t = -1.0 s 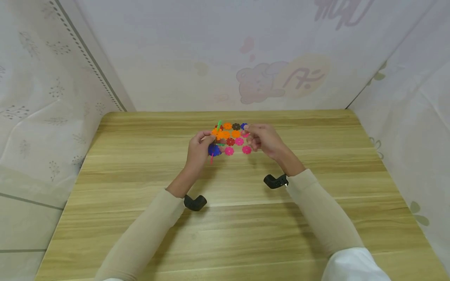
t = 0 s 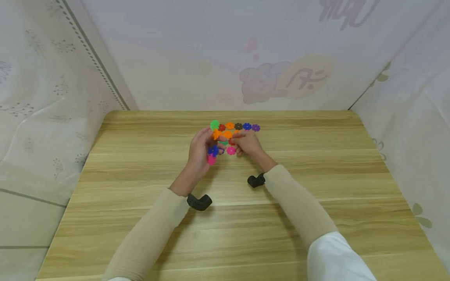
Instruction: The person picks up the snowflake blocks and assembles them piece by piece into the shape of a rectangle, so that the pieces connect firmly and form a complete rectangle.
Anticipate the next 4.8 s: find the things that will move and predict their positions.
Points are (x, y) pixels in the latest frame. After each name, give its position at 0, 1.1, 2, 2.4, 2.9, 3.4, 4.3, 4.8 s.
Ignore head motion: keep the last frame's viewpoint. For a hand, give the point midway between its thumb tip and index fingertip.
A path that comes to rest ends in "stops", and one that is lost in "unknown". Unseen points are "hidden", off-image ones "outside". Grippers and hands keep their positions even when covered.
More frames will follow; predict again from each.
multicolored snowflake block assembly: (214, 144) (218, 148) (225, 149) (225, 149) (227, 148) (224, 147) (215, 144) (215, 145)
red snowflake block: (233, 142) (234, 130) (233, 126) (231, 129) (230, 129) (230, 126) (217, 120) (214, 121)
left hand: (209, 129) (216, 128) (225, 134) (226, 136) (227, 138) (225, 134) (209, 128) (210, 128)
right hand: (226, 139) (230, 131) (227, 126) (225, 130) (225, 132) (224, 127) (240, 112) (241, 121)

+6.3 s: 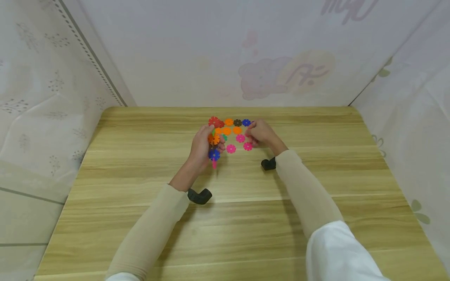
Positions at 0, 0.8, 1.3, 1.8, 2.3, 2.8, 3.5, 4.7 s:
red snowflake block: (214, 122) (220, 124) (221, 126) (222, 127) (226, 129) (227, 127) (220, 126) (210, 124)
pink snowflake block: (248, 133) (246, 117) (234, 112) (229, 117) (229, 119) (227, 119) (220, 117) (209, 116)
left hand: (209, 128) (215, 127) (218, 130) (219, 132) (222, 134) (224, 129) (214, 123) (205, 118)
right hand: (242, 135) (239, 114) (228, 110) (222, 117) (222, 120) (220, 118) (228, 110) (243, 114)

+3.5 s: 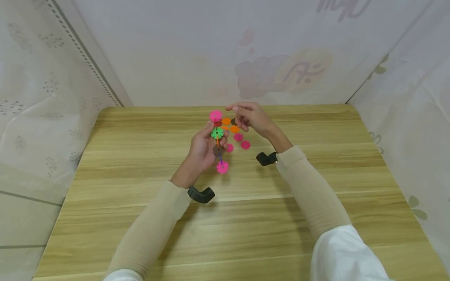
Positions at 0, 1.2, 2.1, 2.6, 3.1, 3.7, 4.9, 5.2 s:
multicolored snowflake block assembly: (218, 143) (208, 141) (208, 142) (209, 143) (209, 143) (209, 144) stops
red snowflake block: (217, 125) (207, 123) (206, 125) (207, 126) (208, 127) (209, 128) (212, 130) (212, 130)
pink snowflake block: (216, 116) (206, 115) (205, 117) (206, 117) (208, 118) (208, 119) (212, 121) (214, 121)
orange snowflake block: (235, 130) (235, 130) (235, 130) (235, 130) (235, 130) (234, 131) (234, 118) (229, 120)
left hand: (211, 122) (201, 117) (203, 119) (204, 120) (205, 120) (206, 121) (208, 116) (209, 116)
right hand: (224, 109) (240, 113) (246, 121) (239, 123) (230, 128) (229, 131) (229, 117) (225, 120)

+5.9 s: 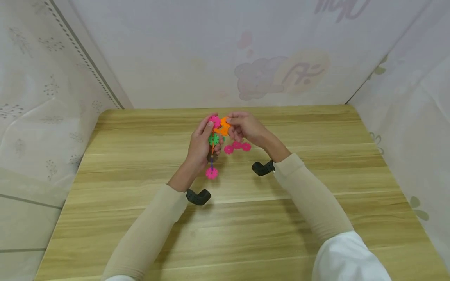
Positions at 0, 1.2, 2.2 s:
multicolored snowflake block assembly: (213, 147) (215, 139) (206, 140)
pink snowflake block: (214, 122) (214, 119) (200, 116)
orange snowflake block: (224, 123) (221, 122) (209, 114)
left hand: (210, 117) (210, 117) (193, 110)
right hand: (221, 123) (216, 120) (238, 106)

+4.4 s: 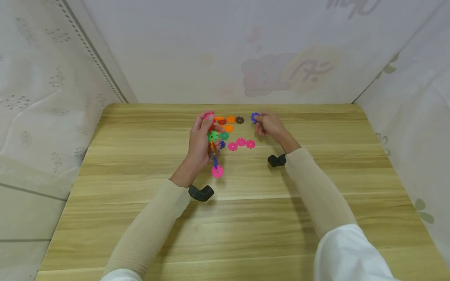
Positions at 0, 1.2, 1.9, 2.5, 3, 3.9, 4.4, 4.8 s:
pink snowflake block: (210, 116) (213, 119) (217, 123) (213, 121) (207, 120) stops
orange snowflake block: (219, 119) (224, 120) (227, 126) (222, 122) (216, 120) stops
blue snowflake block: (255, 118) (234, 120) (234, 125) (231, 120) (225, 119) (223, 122) stops
left hand: (208, 113) (213, 116) (217, 121) (214, 118) (207, 117) (206, 121) stops
right hand: (250, 119) (230, 122) (232, 128) (230, 119) (235, 115) (234, 133) (229, 130) (222, 131)

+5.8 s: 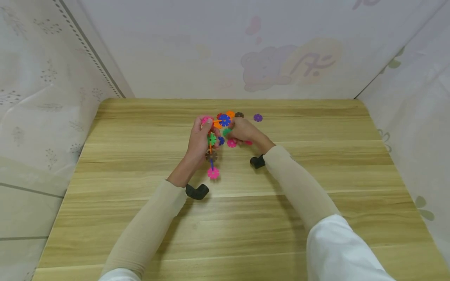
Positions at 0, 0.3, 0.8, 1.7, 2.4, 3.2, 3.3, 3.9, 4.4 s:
multicolored snowflake block assembly: (212, 142) (212, 142) (210, 142) (211, 142) (210, 144) (202, 140) (201, 140) (202, 142) (203, 144)
red snowflake block: hidden hidden hidden (209, 130) (208, 133) (199, 128) (198, 128) (198, 130) (200, 132)
pink snowflake block: (207, 121) (205, 121) (205, 121) (205, 120) (203, 123) (195, 120) stops
orange snowflake block: (217, 122) (215, 121) (214, 121) (215, 121) (214, 125) (204, 119) (203, 119) (204, 122) (206, 124)
blue snowflake block: (224, 121) (223, 121) (222, 121) (223, 119) (222, 123) (213, 117) (212, 117) (213, 119) (216, 123)
dark green snowflake block: (226, 132) (228, 128) (235, 121) (233, 118) (230, 121) (221, 115) (220, 116) (221, 118) (224, 122)
left hand: (207, 118) (206, 119) (205, 120) (205, 119) (203, 122) (195, 116) (195, 116) (195, 119) (197, 121)
right hand: (222, 134) (227, 131) (230, 122) (228, 122) (226, 127) (231, 114) (233, 114) (239, 114) (242, 129)

